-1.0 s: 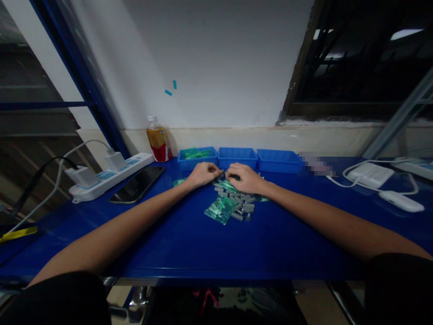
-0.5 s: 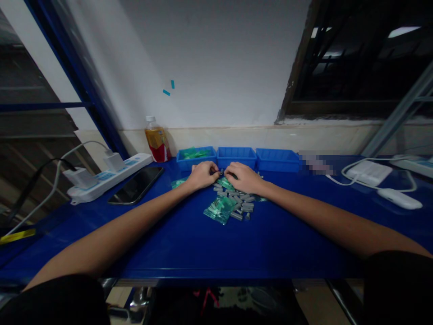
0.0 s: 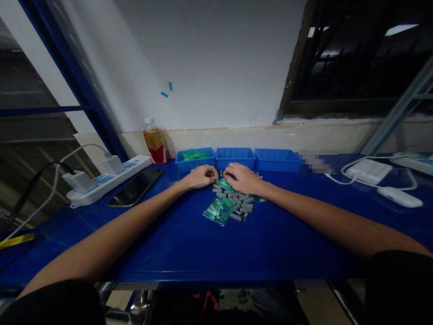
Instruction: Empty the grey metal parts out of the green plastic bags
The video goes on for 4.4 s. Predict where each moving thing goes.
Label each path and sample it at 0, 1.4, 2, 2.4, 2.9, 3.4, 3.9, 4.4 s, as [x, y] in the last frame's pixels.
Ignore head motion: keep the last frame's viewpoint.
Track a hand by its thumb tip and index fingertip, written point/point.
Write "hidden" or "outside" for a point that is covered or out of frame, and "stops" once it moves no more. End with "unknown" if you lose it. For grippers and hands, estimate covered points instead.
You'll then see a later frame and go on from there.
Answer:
left hand: [213, 180]/[217, 178] [222, 176]/[223, 172] stops
right hand: [227, 177]/[225, 180] [229, 168]/[228, 172] stops

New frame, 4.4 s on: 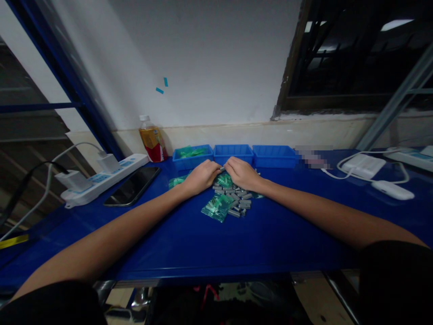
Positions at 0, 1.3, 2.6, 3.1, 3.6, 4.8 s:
small grey metal cylinder: [223, 168] [225, 169] [225, 171] [224, 167] [243, 151] hidden
left hand: [221, 172]/[221, 172] [220, 173]/[222, 170] [221, 173]/[221, 171] [219, 169]/[221, 168] [208, 181]/[209, 178] [231, 181]/[225, 180]
right hand: [225, 166]/[227, 172] [225, 167]/[232, 177] [226, 166]/[229, 175] [227, 165]/[229, 168] [241, 154]/[242, 152] [232, 184]/[232, 183]

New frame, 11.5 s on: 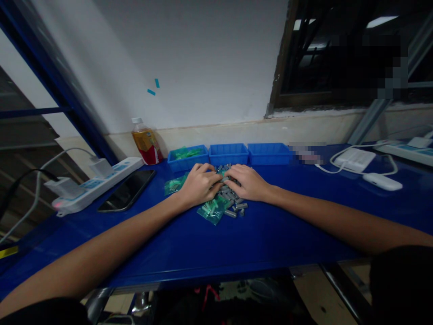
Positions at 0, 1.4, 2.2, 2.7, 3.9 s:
small grey metal cylinder: [225, 178] [224, 181] [223, 178] [244, 150] hidden
left hand: [222, 183]/[220, 182] [219, 184]/[220, 183] [220, 181]/[219, 180] [218, 178]/[218, 178] [209, 174]/[216, 174]
right hand: [226, 183]/[225, 180] [225, 183]/[229, 184] [225, 183]/[224, 178] [246, 153]/[245, 151] [237, 169]/[227, 168]

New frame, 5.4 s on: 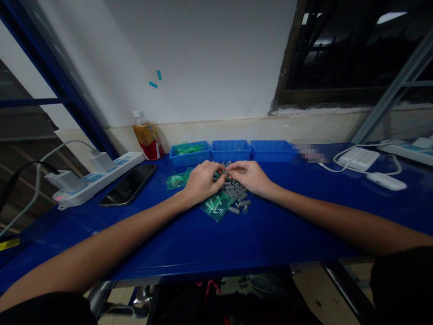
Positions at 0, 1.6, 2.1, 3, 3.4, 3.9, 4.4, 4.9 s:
small grey metal part: [227, 172] [236, 167] [232, 170] [268, 146] hidden hidden hidden hidden
small grey metal part: hidden hidden hidden hidden [245, 166] [235, 161] [226, 168] [227, 172]
left hand: [224, 176]/[224, 172] [300, 250]/[332, 265] [229, 176]/[230, 172] [225, 180]/[224, 176] [226, 180]/[225, 176] [228, 178]/[226, 172] [226, 174]/[224, 175] [226, 173]/[223, 180]
right hand: [229, 173]/[226, 173] [237, 166]/[237, 173] [234, 167]/[237, 180] [267, 145]/[270, 148] [247, 170]/[245, 173] [238, 161]/[235, 164] [232, 172]/[225, 171] [232, 175]/[229, 174]

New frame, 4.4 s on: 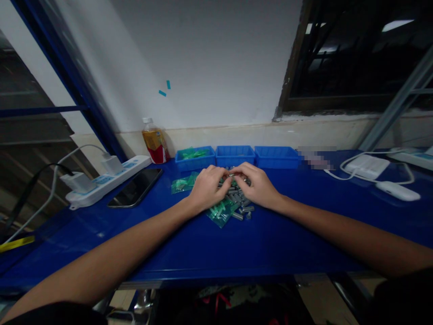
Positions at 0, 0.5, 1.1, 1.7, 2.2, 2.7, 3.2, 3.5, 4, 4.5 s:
small grey metal part: [231, 173] [232, 177] [231, 178] [231, 176] [233, 175] [271, 152] hidden hidden hidden hidden
small grey metal part: hidden hidden hidden hidden hidden hidden hidden [237, 170] [242, 170] [230, 176]
right hand: [236, 177]/[230, 176] [236, 181]/[233, 180] [235, 183]/[233, 181] [236, 178]/[235, 180] [235, 179]/[235, 178] [271, 152]/[274, 156] [239, 168]/[231, 171] [241, 171]/[236, 174] [245, 171]/[241, 172] [232, 175]/[232, 179]

